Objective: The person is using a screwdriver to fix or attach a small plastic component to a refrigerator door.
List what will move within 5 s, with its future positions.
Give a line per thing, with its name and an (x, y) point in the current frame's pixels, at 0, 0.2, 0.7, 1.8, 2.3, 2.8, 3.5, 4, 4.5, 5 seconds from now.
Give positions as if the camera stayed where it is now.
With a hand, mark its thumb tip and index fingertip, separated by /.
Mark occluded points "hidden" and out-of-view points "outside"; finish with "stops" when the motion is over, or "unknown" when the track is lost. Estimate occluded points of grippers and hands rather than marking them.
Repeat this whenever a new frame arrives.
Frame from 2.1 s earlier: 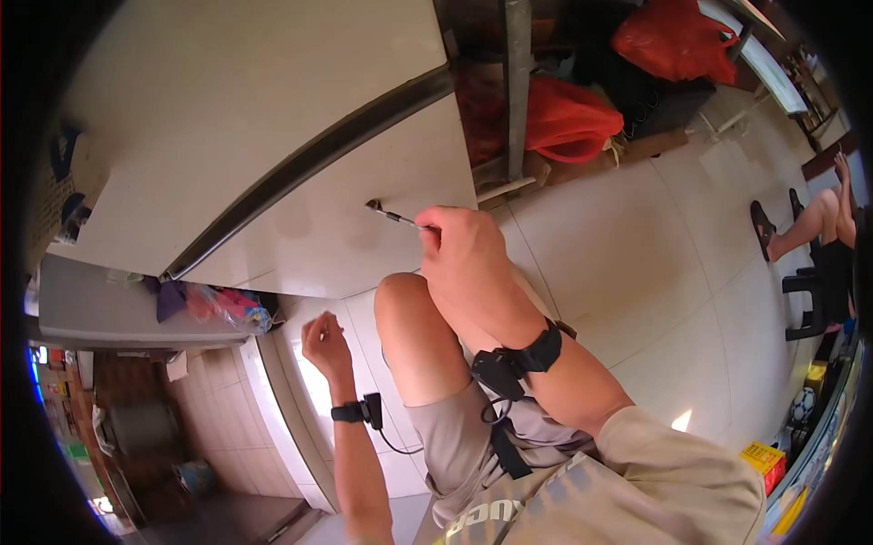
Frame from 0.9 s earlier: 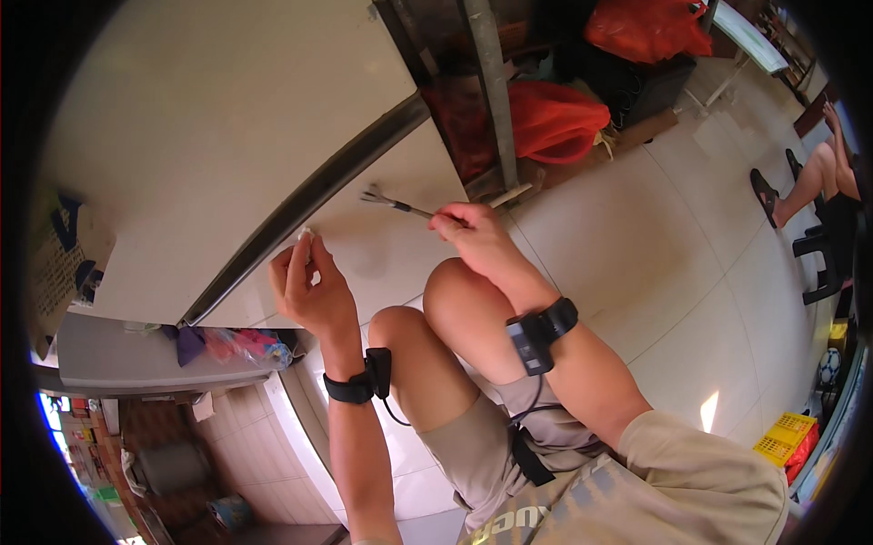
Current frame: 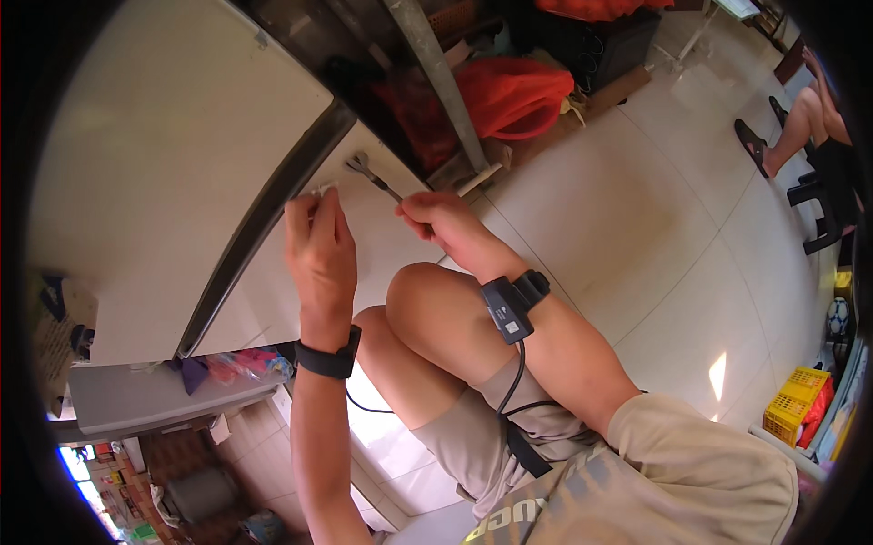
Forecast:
metal scraper tool with black band: (379, 183) (383, 191) (403, 211) (385, 233) (390, 241) (368, 245) (378, 208) (393, 219) (396, 184) (381, 190)
small white crumpled wad: (325, 191) (309, 250) (314, 224) (307, 260) (305, 259) (333, 395) (274, 269) (291, 316) (341, 409) (255, 247)
left hand: (333, 202)/(336, 188) (317, 263)/(318, 250) (320, 236)/(321, 224) (316, 273)/(318, 260) (307, 275)/(310, 262) (333, 384)/(329, 379) (287, 273)/(282, 266) (303, 321)/(299, 312) (338, 401)/(334, 396) (264, 256)/(255, 247)
right hand: (405, 207)/(399, 220) (405, 210)/(402, 223) (423, 226)/(422, 235) (414, 234)/(416, 245) (416, 242)/(423, 246) (394, 242)/(400, 244) (400, 224)/(403, 237) (416, 223)/(418, 232) (414, 205)/(413, 220) (405, 208)/(406, 225)

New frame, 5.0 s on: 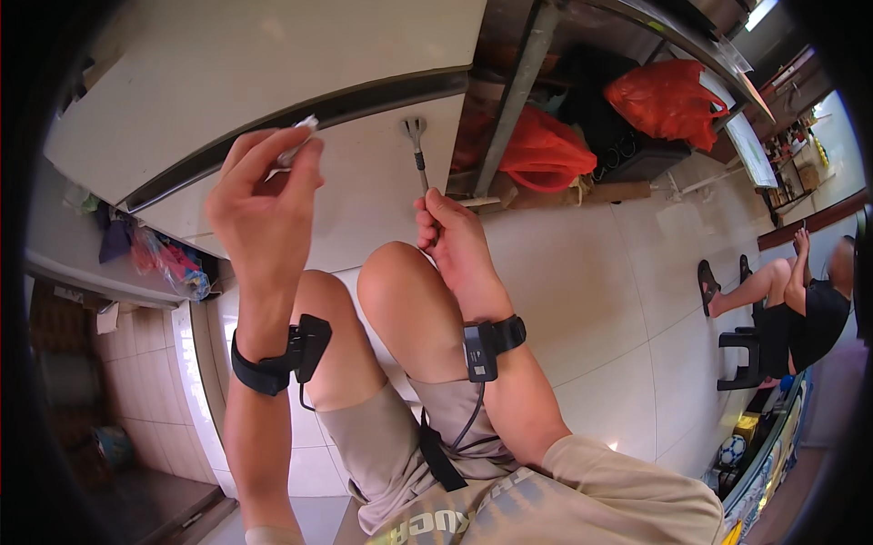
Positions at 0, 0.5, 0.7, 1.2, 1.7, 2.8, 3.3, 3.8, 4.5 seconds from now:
metal scraper tool with black band: (420, 161) (414, 157) (383, 182) (360, 200) (329, 188) (342, 234) (353, 208) (356, 222) (357, 204)
small white crumpled wad: (303, 132) (306, 181) (288, 186) (243, 195) (243, 191) (263, 208) (250, 203) stops
left hand: (306, 146)/(301, 132) (315, 187)/(312, 178) (295, 190)/(291, 181) (250, 196)/(245, 192) (248, 198)/(243, 196) (267, 209)/(263, 204) (258, 206)/(254, 201) (258, 202)/(253, 196) (264, 203)/(259, 196)
right hand: (432, 189)/(422, 203) (431, 210)/(408, 223) (387, 226)/(376, 233) (363, 243)/(355, 246) (343, 235)/(335, 238) (356, 265)/(350, 268) (365, 249)/(358, 247) (365, 254)/(356, 254) (368, 244)/(361, 243)

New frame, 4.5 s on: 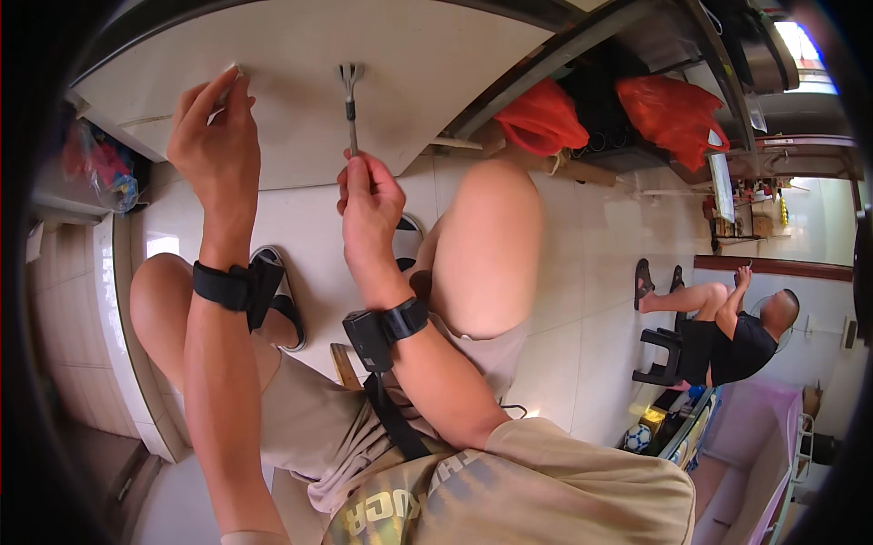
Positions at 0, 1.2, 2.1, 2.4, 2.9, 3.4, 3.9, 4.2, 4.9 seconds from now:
metal scraper tool with black band: (351, 112) (318, 117) (324, 139) (340, 142) (305, 130) (298, 129) (331, 144) (322, 133) (344, 104)
small white crumpled wad: (232, 74) (228, 62) (226, 76) (231, 68) (229, 81) (211, 79) (221, 76) (226, 84) (225, 74)
left hand: (243, 82)/(239, 73) (241, 76)/(238, 64) (231, 83)/(227, 73) (240, 78)/(237, 66) (236, 88)/(228, 80) (222, 86)/(217, 80) (233, 82)/(227, 76) stops
right hand: (353, 161)/(342, 158) (329, 171)/(321, 168) (331, 188)/(323, 185) (339, 183)/(330, 181) (322, 179)/(315, 175) (318, 177)/(313, 170) (341, 182)/(340, 178) (336, 178)/(334, 173) (357, 160)/(352, 155)

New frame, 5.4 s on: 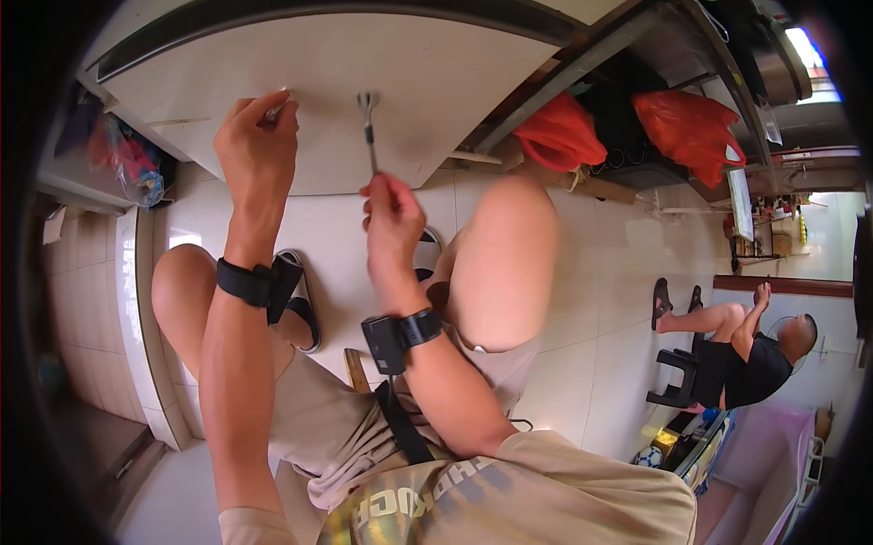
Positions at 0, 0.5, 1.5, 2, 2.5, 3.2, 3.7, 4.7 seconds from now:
metal scraper tool with black band: (370, 135) (349, 154) (371, 143) (348, 151) (347, 129) (361, 129) (362, 128) (335, 128)
small white crumpled wad: (281, 95) (273, 97) (253, 88) (269, 92) (267, 103) (253, 91) (254, 86) (251, 96)
left hand: (288, 106)/(284, 96) (278, 103)/(273, 96) (264, 95)/(260, 87) (277, 99)/(271, 90) (273, 110)/(268, 102) (261, 101)/(255, 93) stops
right hand: (375, 180)/(373, 175) (359, 192)/(356, 188) (372, 185)/(370, 180) (362, 193)/(359, 189) (363, 183)/(361, 177) (365, 183)/(364, 182) (371, 177)/(369, 175) (355, 182)/(354, 177)

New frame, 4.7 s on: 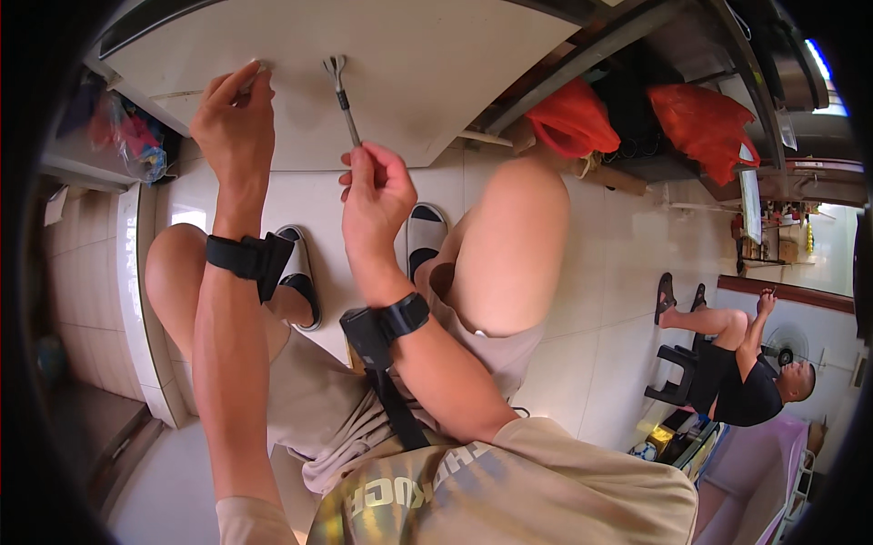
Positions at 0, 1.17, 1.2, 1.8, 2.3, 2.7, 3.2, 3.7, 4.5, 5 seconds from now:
metal scraper tool with black band: (342, 101) (397, 102) (400, 111) (384, 116) (363, 108) (381, 131) (351, 81) (355, 135) (337, 125) (384, 95)
small white crumpled wad: (255, 67) (360, 54) (369, 47) (289, 49) (298, 82) (305, 76) (235, 60) (259, 52) (254, 61) (270, 68)
left hand: (263, 72)/(257, 67) (360, 69)/(369, 57) (367, 63)/(377, 51) (296, 60)/(299, 51) (299, 91)/(300, 82) (308, 85)/(315, 76) (245, 69)/(241, 60) (263, 64)/(258, 55) (261, 69)/(255, 62) (278, 75)/(270, 69)
right hand: (361, 156)/(361, 152) (399, 148)/(397, 144) (398, 154)/(396, 151) (384, 160)/(381, 159) (371, 158)/(367, 155) (375, 170)/(372, 166) (367, 150)/(365, 139) (357, 179)/(356, 172) (350, 176)/(351, 169) (394, 154)/(396, 148)

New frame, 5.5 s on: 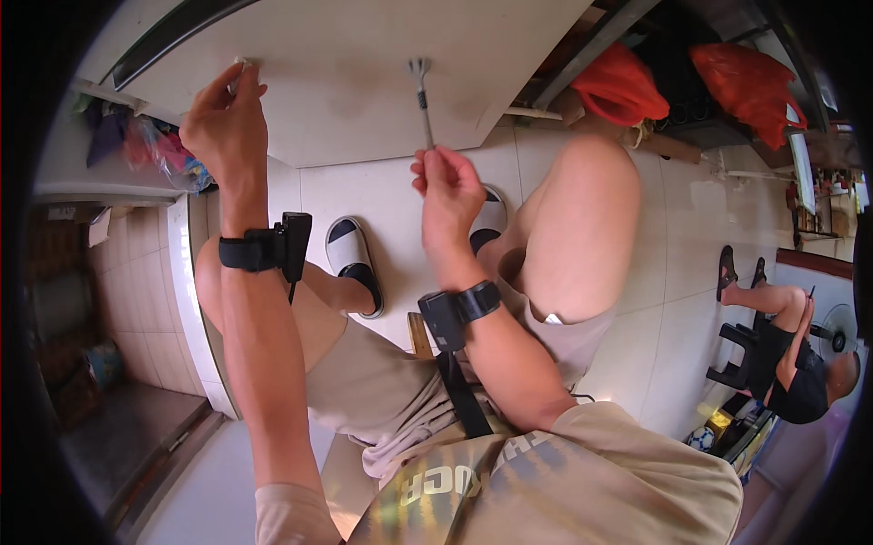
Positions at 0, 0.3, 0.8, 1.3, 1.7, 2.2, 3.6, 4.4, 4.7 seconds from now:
metal scraper tool with black band: (421, 101) (430, 74) (405, 100) (394, 81) (383, 73) (394, 117) (432, 84) (394, 120) (378, 121)
small white crumpled wad: (241, 64) (260, 64) (270, 65) (264, 68) (278, 66) (295, 65) (299, 48) (264, 53) (271, 67)
left hand: (253, 71)/(242, 67) (270, 73)/(262, 69) (285, 69)/(273, 64) (288, 58)/(275, 51) (303, 62)/(292, 57) (302, 72)/(295, 65) (311, 55)/(304, 44) (277, 60)/(267, 53) (283, 69)/(274, 66)
right hand: (435, 150)/(435, 145) (439, 139)/(438, 133) (423, 148)/(422, 144) (415, 143)/(413, 139) (409, 139)/(409, 134) (408, 160)/(408, 155) (436, 141)/(432, 138) (406, 166)/(404, 165) (394, 164)/(393, 163)

